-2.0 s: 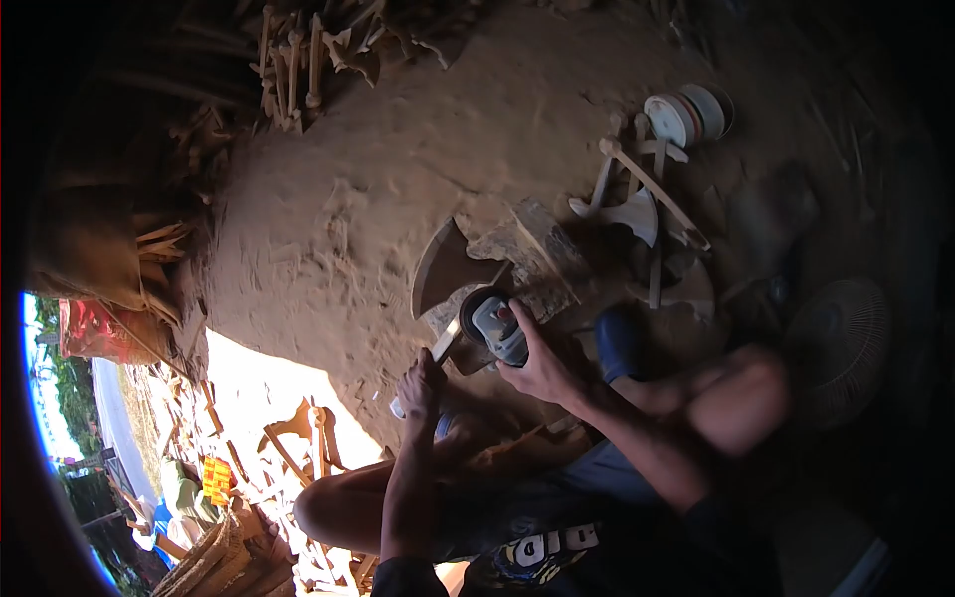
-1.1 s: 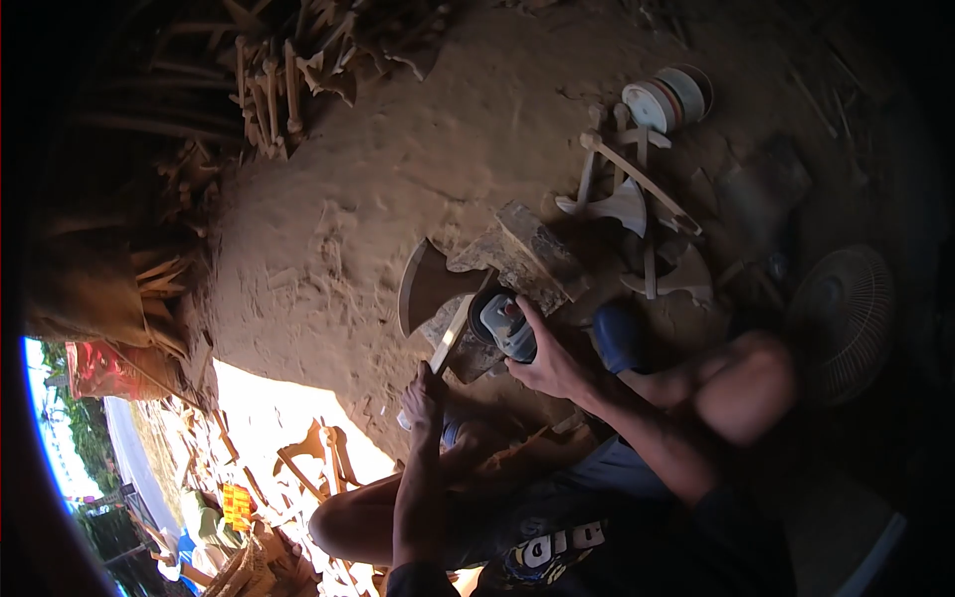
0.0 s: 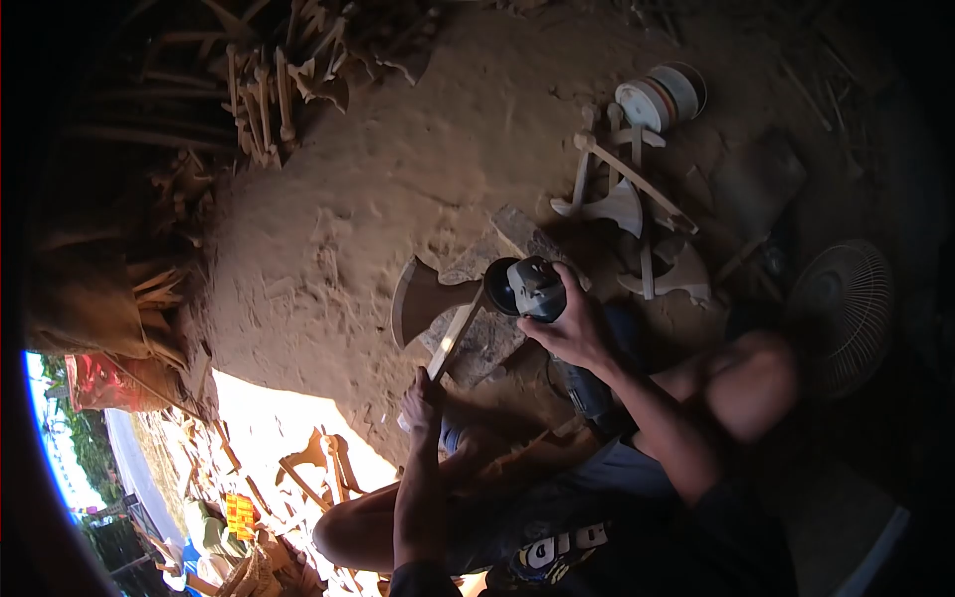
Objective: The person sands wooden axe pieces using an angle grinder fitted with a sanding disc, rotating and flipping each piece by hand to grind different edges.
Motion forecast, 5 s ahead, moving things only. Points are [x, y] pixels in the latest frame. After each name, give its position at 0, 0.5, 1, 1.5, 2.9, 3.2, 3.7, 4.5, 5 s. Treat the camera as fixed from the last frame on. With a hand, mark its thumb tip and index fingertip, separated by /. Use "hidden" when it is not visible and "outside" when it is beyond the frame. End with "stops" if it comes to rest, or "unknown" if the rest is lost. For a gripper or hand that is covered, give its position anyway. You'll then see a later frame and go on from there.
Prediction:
angle grinder with sanding disc: [546, 306] [553, 296] [604, 266] [537, 369] [578, 330] [546, 398] [518, 442] [708, 319] [764, 339]
wooden axe with knobbed handle: [452, 331] [446, 329] [359, 307] [406, 350] [397, 322] [357, 343] [350, 346] [368, 384] [512, 394]
left hand: [431, 381]/[425, 378] [439, 381]/[431, 380] [388, 375]/[381, 362] [421, 372]/[407, 371] [378, 374]/[373, 351] [367, 389]/[356, 378] [367, 402]/[357, 391] [302, 504]/[313, 498] [465, 433]/[469, 426]
right hand: [523, 323]/[555, 264] [529, 311]/[565, 255] [576, 287]/[623, 213] [509, 410]/[526, 300] [550, 358]/[578, 264] [525, 423]/[521, 339] [499, 471]/[489, 379] [727, 263]/[697, 244] [808, 269]/[765, 266]

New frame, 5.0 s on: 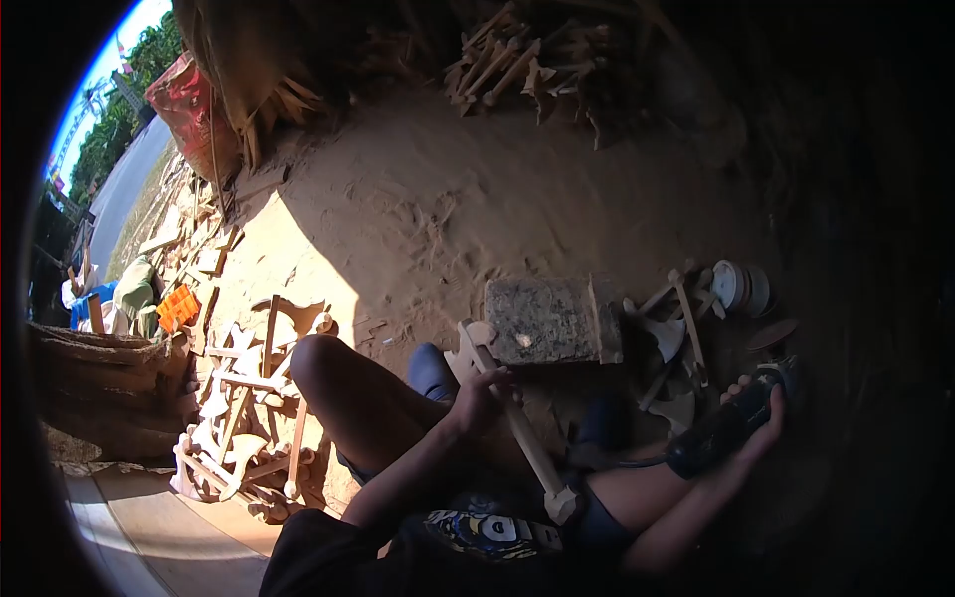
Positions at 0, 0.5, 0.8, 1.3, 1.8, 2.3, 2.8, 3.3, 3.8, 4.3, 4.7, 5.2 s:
angle grinder with sanding disc: [737, 418] [758, 434] [761, 437] [762, 430] [746, 393] [746, 399] [752, 423] [672, 345] [538, 352] [536, 353] [555, 343] [565, 337]
wooden axe with knobbed handle: [504, 400] [558, 303] [666, 306] [658, 298] stops
wooden axe with knobbed handle: [298, 433] [298, 433] [298, 433] [298, 433] [287, 424] [275, 340] [429, 267] [505, 344] [489, 343] [496, 347] [505, 346] [511, 343]
left hand: [506, 370]/[508, 369] [609, 290]/[594, 302] [604, 223]/[596, 219] [325, 404]/[325, 416] [306, 437]/[292, 437] [303, 350]/[297, 354] [425, 274]/[407, 263] [468, 363]/[463, 356] [463, 365]/[460, 359] [465, 363]/[454, 365] [463, 373]/[457, 370] [461, 373]/[456, 370]
right hand: [781, 383]/[757, 374] [801, 414]/[780, 396] [801, 426]/[788, 401] [813, 425]/[785, 397] [781, 377]/[766, 358] [780, 381]/[766, 361] [798, 407]/[774, 387] [651, 344]/[696, 314] [529, 370]/[556, 325] [527, 371]/[554, 331] [546, 360]/[574, 321] [558, 353]/[584, 317]

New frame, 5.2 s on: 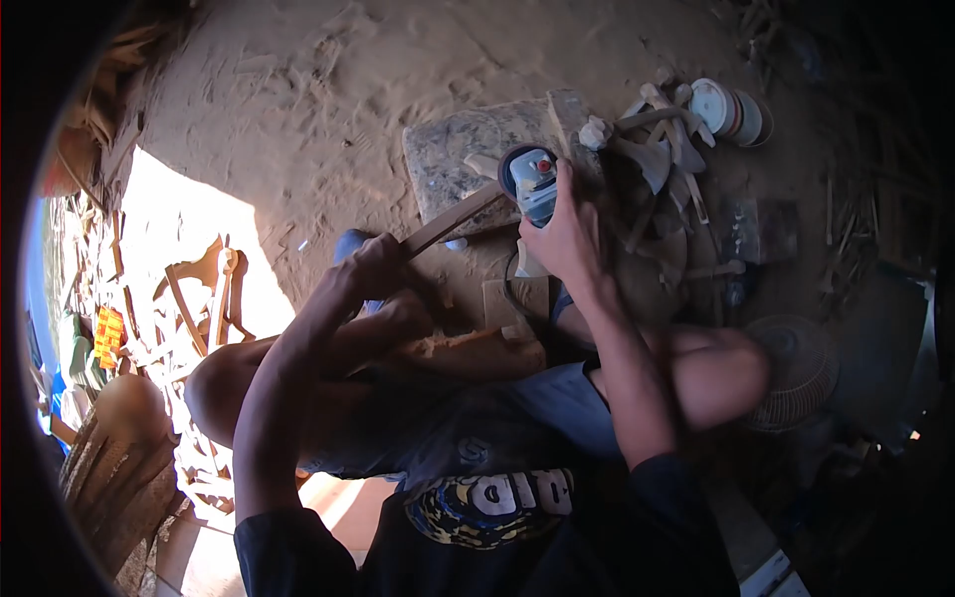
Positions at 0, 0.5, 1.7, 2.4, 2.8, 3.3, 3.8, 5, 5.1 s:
angle grinder with sanding disc: [537, 194] [552, 181] [508, 242] [517, 256] [503, 251] [530, 245] [551, 246] [589, 241] [588, 243]
wooden axe with knobbed handle: [458, 215] [464, 211] [443, 208] [447, 210] [433, 227] [436, 218] [443, 213] [448, 207] [448, 206]
left hand: [401, 265]/[393, 263] [400, 268]/[390, 261] [391, 226]/[387, 230] [388, 238]/[383, 239] stops
right hand: [530, 219]/[561, 162] [544, 205]/[579, 154] [507, 271]/[539, 192] [513, 293]/[551, 218] [500, 286]/[537, 216] [525, 279]/[565, 218] [540, 280]/[585, 221] [571, 268]/[622, 216] [572, 269]/[620, 217]

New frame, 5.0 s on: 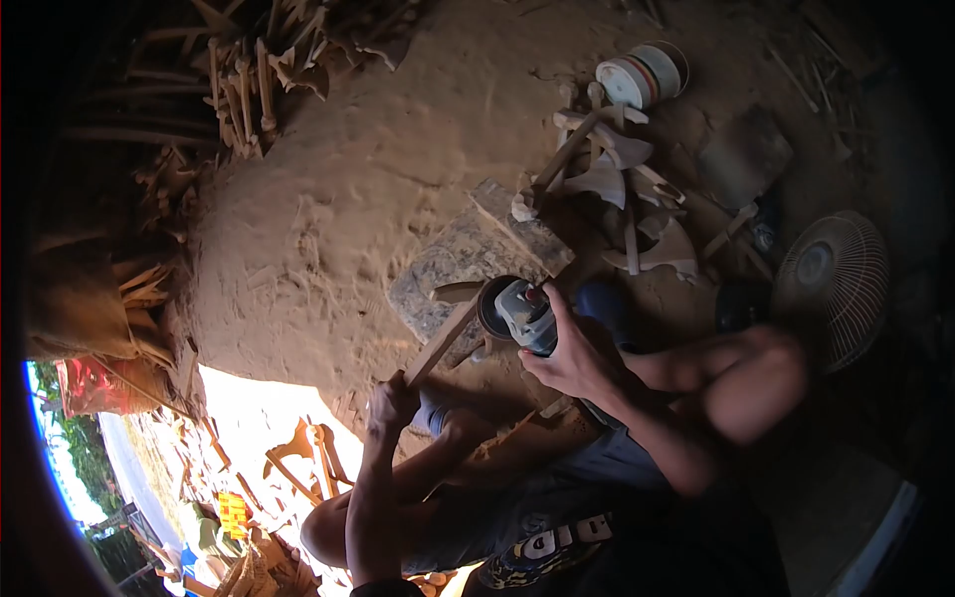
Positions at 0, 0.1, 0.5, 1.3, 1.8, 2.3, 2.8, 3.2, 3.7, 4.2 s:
angle grinder with sanding disc: [531, 322] [530, 325] [548, 308] [595, 278] [499, 346] [491, 347] [507, 321] [517, 305] [532, 290] [536, 284]
wooden axe with knobbed handle: [446, 336] [446, 335] [444, 335] [428, 316] [449, 345] [458, 341] [459, 336] [464, 330] stops
left hand: [410, 382]/[407, 383] [410, 382]/[407, 384] [410, 383]/[405, 383] [388, 372]/[377, 362] [416, 378]/[412, 376] [424, 380]/[422, 374] [422, 385]/[420, 381] [419, 382]/[419, 378] [414, 380]/[417, 375] [425, 386]/[424, 391]
right hand: [528, 352]/[549, 283] [528, 353]/[548, 285] [535, 333]/[562, 265] [567, 296]/[612, 223] [508, 374]/[510, 307] [503, 374]/[501, 313] [512, 343]/[516, 285] [521, 331]/[529, 272] [532, 318]/[547, 259] [532, 311]/[552, 249]

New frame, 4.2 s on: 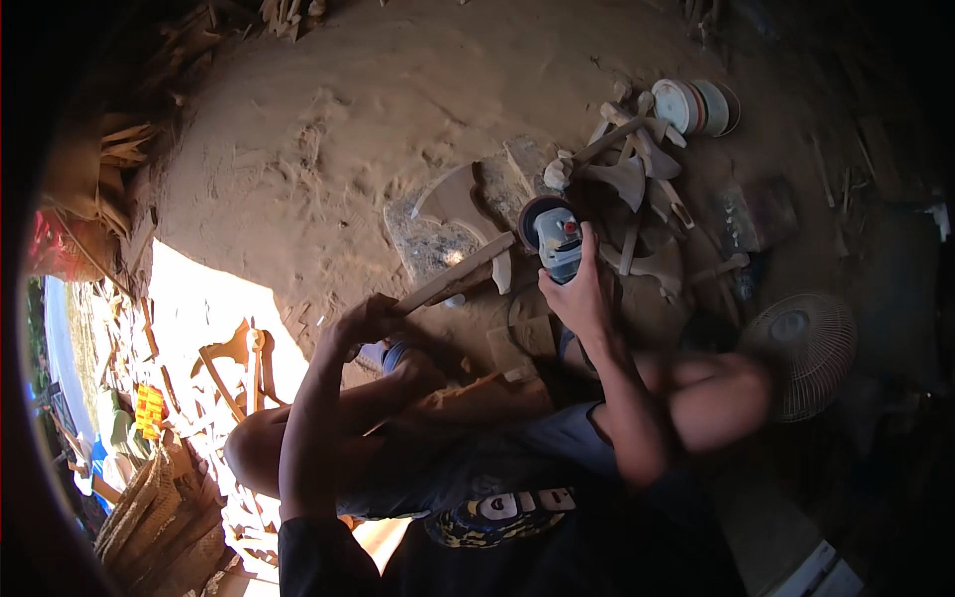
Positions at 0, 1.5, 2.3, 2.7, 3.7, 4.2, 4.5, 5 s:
angle grinder with sanding disc: [558, 248] [495, 270] [495, 269] [513, 265] [531, 263] [555, 254] [550, 254] [620, 239]
wooden axe with knobbed handle: [463, 269] [429, 250] [425, 254] [433, 245] [433, 244] [432, 243] [431, 241] [425, 259]
left hand: [401, 316]/[397, 321] [374, 281]/[372, 280] [374, 278]/[370, 279] [371, 278]/[368, 280] [371, 278]/[366, 280] [371, 279]/[366, 280] [372, 279]/[366, 280] [382, 298]/[372, 288]
right hand: [545, 272]/[586, 220] [481, 301]/[521, 238] [486, 300]/[526, 239] [501, 295]/[541, 237] [516, 290]/[558, 237] [534, 259]/[577, 226] [534, 258]/[572, 228] [600, 228]/[635, 197]

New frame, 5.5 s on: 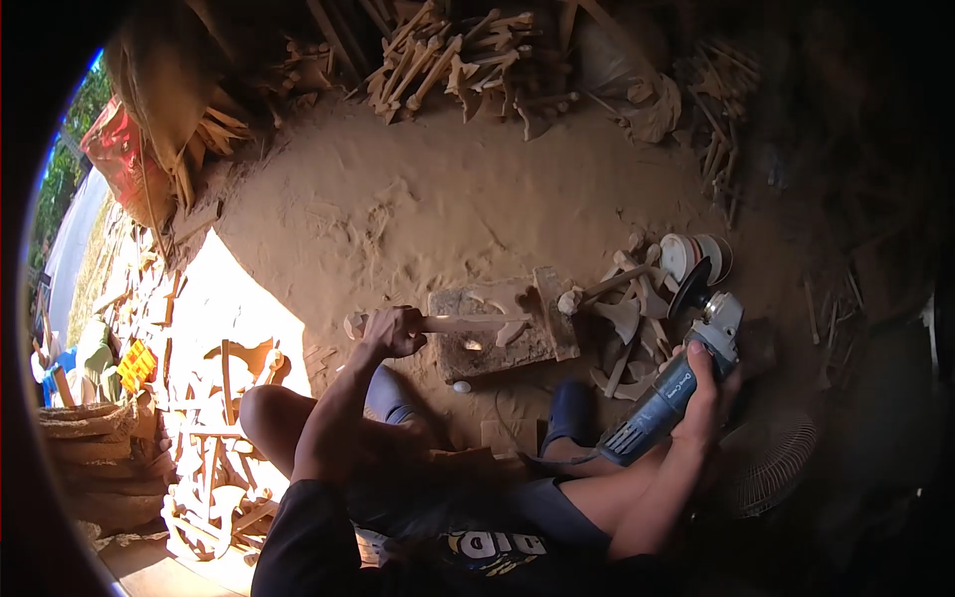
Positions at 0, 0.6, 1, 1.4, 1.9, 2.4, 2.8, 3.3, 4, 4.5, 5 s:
angle grinder with sanding disc: [686, 373] [703, 380] [692, 377] [695, 377] [605, 359] [533, 351] [526, 346] [545, 346] [709, 391] [719, 401] [725, 423]
wooden axe with knobbed handle: [463, 324] [467, 186] [448, 168] [463, 173] [489, 303] [484, 313] [481, 312] [483, 308] [460, 196] [504, 257] [558, 275]
left hand: [422, 334]/[414, 326] [450, 257]/[452, 297] [428, 230]/[462, 270] [480, 251]/[475, 251] [454, 321]/[460, 318] [452, 324]/[456, 321] [451, 330]/[455, 326] [450, 328]/[451, 324] [478, 286]/[473, 282] [535, 260]/[533, 247] [562, 293]/[581, 272]
right hand: [701, 342]/[711, 333] [736, 351]/[720, 349] [730, 341]/[714, 339] [726, 343]/[713, 341] [579, 370]/[627, 325] [512, 366]/[550, 317] [506, 359]/[543, 313] [523, 355]/[554, 314] [746, 359]/[724, 353] [752, 380]/[738, 374] [753, 403]/[744, 397]

